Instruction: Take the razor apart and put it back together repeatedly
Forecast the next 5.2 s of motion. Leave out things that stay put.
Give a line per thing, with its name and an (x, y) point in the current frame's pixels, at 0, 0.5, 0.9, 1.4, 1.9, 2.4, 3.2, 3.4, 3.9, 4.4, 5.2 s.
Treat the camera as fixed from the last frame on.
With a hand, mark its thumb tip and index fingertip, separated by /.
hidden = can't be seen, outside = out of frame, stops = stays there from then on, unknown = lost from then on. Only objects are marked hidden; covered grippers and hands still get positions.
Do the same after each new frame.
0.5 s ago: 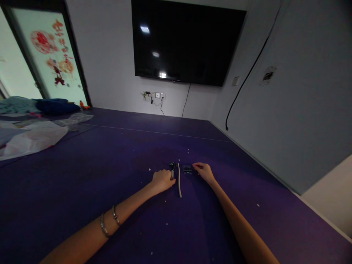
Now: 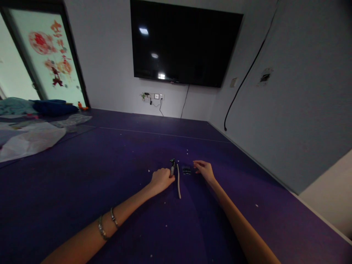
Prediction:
silver and black razor: (173, 169) (176, 164) (196, 166) (228, 178) stops
white toothbrush: (179, 181) (179, 181) (179, 181) (180, 180) (180, 180) (180, 176) (200, 172) (214, 170) (239, 181) (235, 180) (235, 182)
razor blade cartridge pack: (186, 170) (186, 170) (186, 170) (186, 170) (186, 170) (186, 170) (186, 170) (186, 170) (187, 171) (188, 171) (208, 179)
left hand: (173, 176)/(170, 179) (177, 173)/(173, 174) (181, 178)/(175, 182) (182, 182)/(176, 185) (180, 181)/(176, 182) (179, 178)/(176, 181) (199, 177)/(196, 178) (209, 178)/(202, 178) (187, 174)/(188, 167) (185, 174)/(187, 166) (207, 185)/(206, 170)
right hand: (194, 163)/(193, 162) (176, 164)/(176, 164) (195, 165)/(194, 164) (227, 177)/(229, 180) (229, 178)/(229, 181) (222, 168)/(220, 168) (198, 166)/(199, 165) (213, 164)/(210, 163) (236, 176)/(236, 179) (232, 177)/(232, 179) (218, 187)/(211, 168)

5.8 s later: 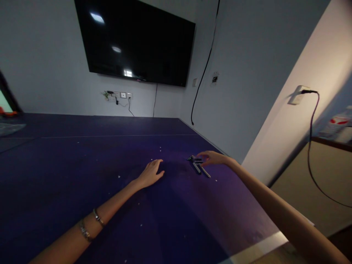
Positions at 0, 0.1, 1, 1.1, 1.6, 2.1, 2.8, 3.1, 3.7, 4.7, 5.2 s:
silver and black razor: (195, 166) (195, 166) (195, 166) (195, 166) (195, 166) (195, 166) (195, 166) (195, 166) (195, 166) (195, 166) (176, 159)
razor blade cartridge pack: (199, 160) (205, 159) (206, 164) stops
left hand: (164, 171)/(164, 162) (157, 171)/(157, 163) (151, 175)/(151, 168) (151, 175)/(151, 168) (148, 172)/(149, 167) (112, 173)/(115, 170) (116, 176)/(116, 169) (116, 176)/(116, 169) (116, 176)/(117, 171) (115, 176)/(115, 171) (145, 165)/(146, 167)
right hand: (202, 166)/(196, 158) (209, 165)/(202, 157) (210, 169)/(203, 160) (210, 169)/(203, 159) (191, 158)/(187, 153) (163, 172)/(164, 164) unknown

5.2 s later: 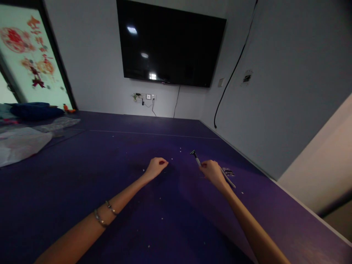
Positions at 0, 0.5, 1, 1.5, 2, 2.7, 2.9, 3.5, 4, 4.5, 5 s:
silver and black razor: (197, 161) (176, 161) (158, 168) stops
white toothbrush: (228, 178) (228, 178) (228, 178) (223, 173) (223, 173) (185, 171) (172, 172) (167, 171) stops
left hand: (167, 162)/(167, 164) (181, 162)/(177, 172) (159, 165)/(157, 169) (161, 167)/(156, 172) (160, 170)/(156, 174) (163, 170)/(158, 174) (163, 170)/(159, 173) (162, 169)/(159, 171) (158, 162)/(157, 170) (153, 159)/(152, 166) (154, 160)/(153, 167)
right hand: (202, 167)/(200, 170) (180, 170)/(181, 171) (203, 166)/(204, 171) (221, 171)/(224, 174) (222, 174)/(226, 176) (186, 172)/(187, 176) (172, 171)/(174, 173) (165, 172)/(168, 172) (170, 167)/(174, 170) (220, 167)/(221, 163) (234, 177)/(230, 166)

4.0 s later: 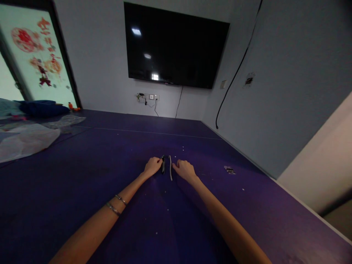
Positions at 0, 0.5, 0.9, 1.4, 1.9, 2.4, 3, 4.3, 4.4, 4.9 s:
razor blade cartridge pack: (230, 170) (231, 170) (232, 170) (231, 169) (229, 168) (198, 162) (178, 163) stops
left hand: (162, 159)/(160, 166) (157, 156)/(156, 163) (158, 157)/(157, 163) (158, 158)/(157, 165) (160, 158)/(158, 166) (159, 159)/(159, 167) (162, 161)/(161, 169) (161, 162)/(160, 170) (162, 162)/(160, 169) (137, 148)/(138, 153)
right hand: (174, 164)/(178, 167) (222, 165)/(223, 162) (236, 175)/(231, 165) (236, 175)/(227, 167) (234, 174)/(228, 167) (201, 166)/(197, 160) (180, 168)/(177, 163) (179, 169)/(176, 162) (179, 170)/(176, 160) (198, 162)/(196, 158)

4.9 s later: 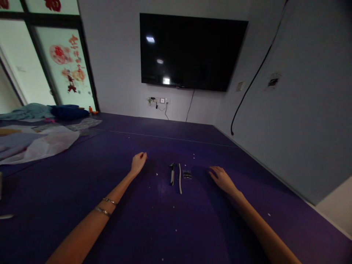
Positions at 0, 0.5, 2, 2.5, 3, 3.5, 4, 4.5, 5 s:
silver and black razor: (172, 175) (172, 175) (172, 175) (172, 175) (172, 175) (167, 164) (159, 166) stops
left hand: (146, 153)/(147, 158) (148, 163)/(146, 158) (147, 162)/(146, 158) (168, 168)/(165, 169) (175, 170)/(172, 171) (167, 158)/(168, 163) (161, 159)/(163, 163) (162, 159)/(162, 165) (163, 160)/(162, 166)
right hand: (210, 173)/(208, 168) (217, 177)/(215, 172) stops

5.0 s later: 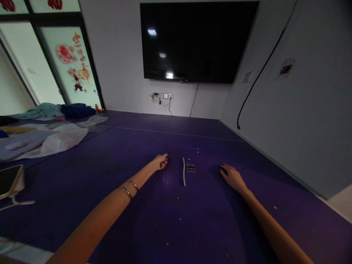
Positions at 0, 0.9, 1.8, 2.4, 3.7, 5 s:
silver and black razor: (164, 161) (171, 158) (179, 160) (181, 156) (182, 159) (180, 161)
white toothbrush: (184, 172) (184, 172) (184, 167) (205, 148) (197, 155) (198, 157)
left hand: (167, 154)/(166, 160) (172, 153)/(176, 155) (185, 155)/(184, 157) (188, 160)/(183, 158) (189, 163)/(184, 162) (189, 165)/(185, 162)
right hand: (221, 170)/(220, 166) (221, 169)/(220, 164) (186, 171)/(188, 173) (216, 153)/(211, 150) (211, 157)/(207, 155) (212, 159)/(208, 156)

